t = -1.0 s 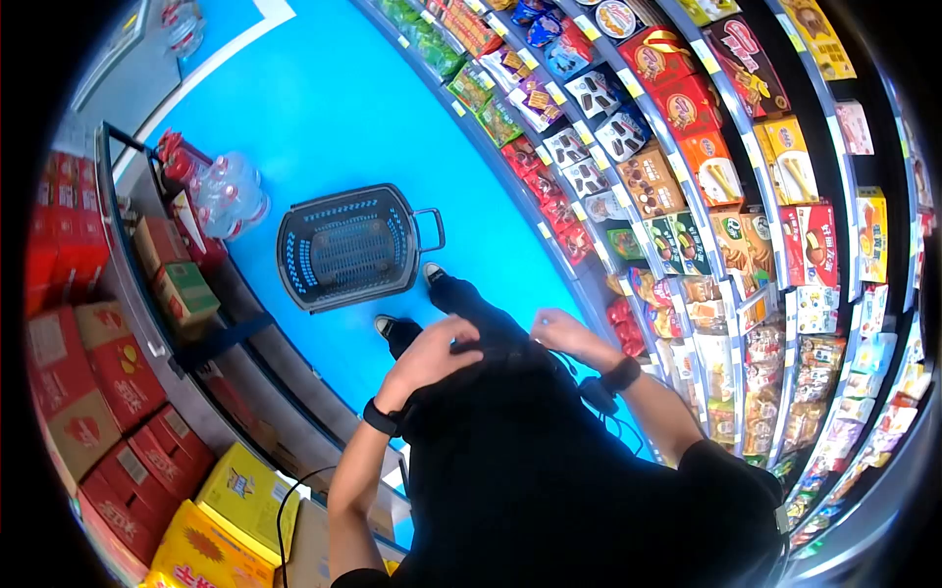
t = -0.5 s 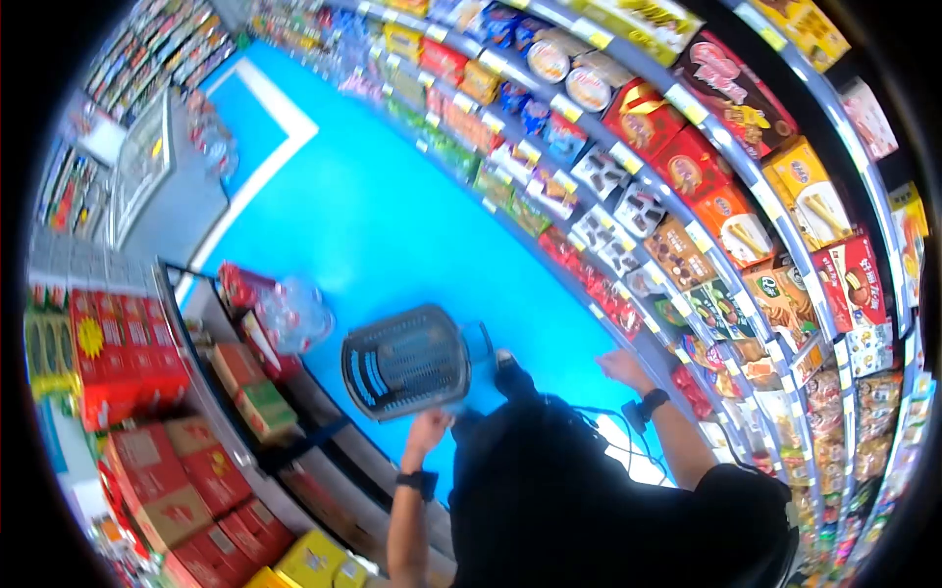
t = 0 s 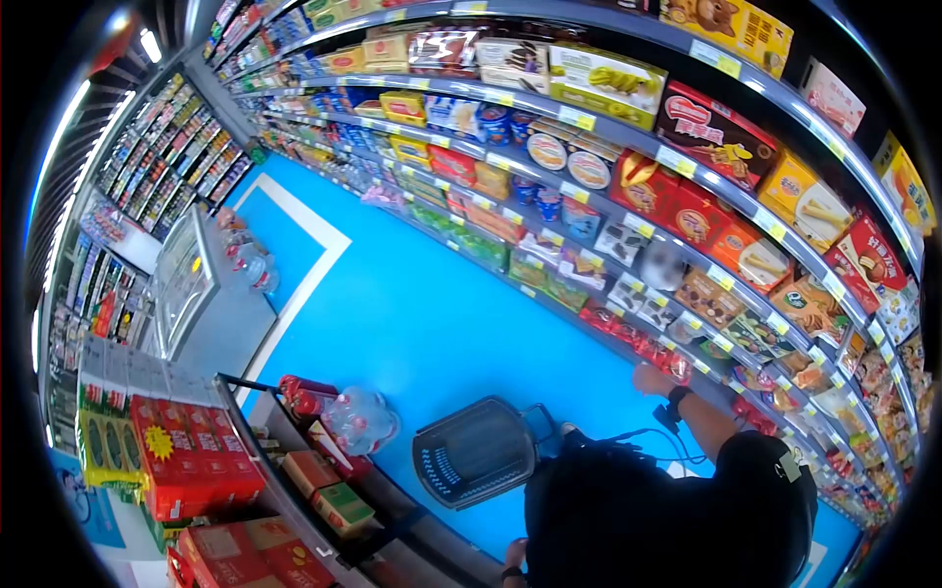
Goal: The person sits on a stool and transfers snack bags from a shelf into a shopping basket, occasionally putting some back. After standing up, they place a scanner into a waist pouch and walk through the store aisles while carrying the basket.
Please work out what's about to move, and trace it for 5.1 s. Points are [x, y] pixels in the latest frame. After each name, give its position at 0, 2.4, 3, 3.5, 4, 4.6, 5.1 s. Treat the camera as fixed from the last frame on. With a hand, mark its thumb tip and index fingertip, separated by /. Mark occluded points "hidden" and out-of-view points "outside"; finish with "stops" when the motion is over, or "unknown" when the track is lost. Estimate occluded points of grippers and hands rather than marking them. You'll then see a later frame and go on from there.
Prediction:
black plastic shopping basket: [474, 451] hidden hidden [536, 370] [520, 375] [530, 471] [543, 546]

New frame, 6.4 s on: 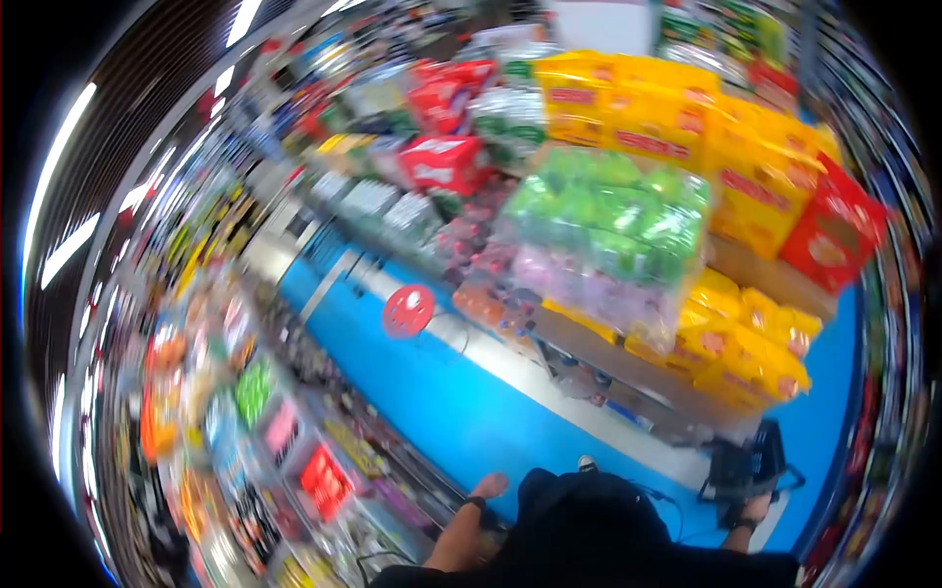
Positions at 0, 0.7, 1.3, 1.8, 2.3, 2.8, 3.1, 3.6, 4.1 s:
black plastic shopping basket: [745, 470] [707, 534] [735, 505] [739, 505] [707, 422] stops
left hand: [509, 480]/[508, 484] [496, 406]/[497, 408] [564, 448]/[563, 449] [545, 472]/[545, 471] [636, 406]/[632, 408] [728, 494]/[722, 493] [711, 487]/[702, 484] [757, 462]/[752, 466] [835, 420]/[830, 424]
right hand: [770, 486]/[760, 484] outside [776, 494]/[769, 497] [706, 538]/[700, 539] outside outside [793, 565]/[789, 565] [816, 562]/[805, 566] [868, 478]/[863, 481]

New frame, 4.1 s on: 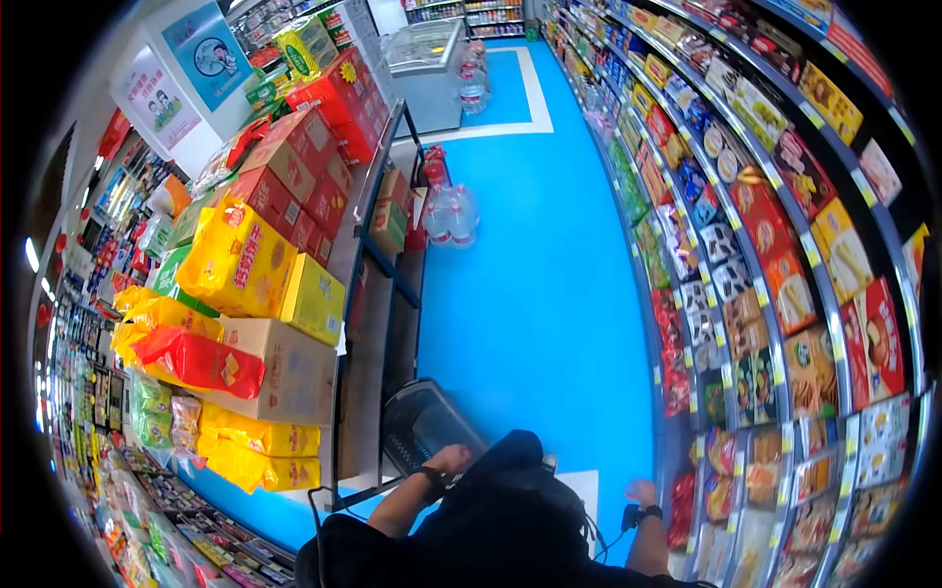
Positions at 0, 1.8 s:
left hand: [468, 453]/[466, 457] [478, 102]/[478, 105]
right hand: [635, 474]/[629, 478] [578, 96]/[578, 99]

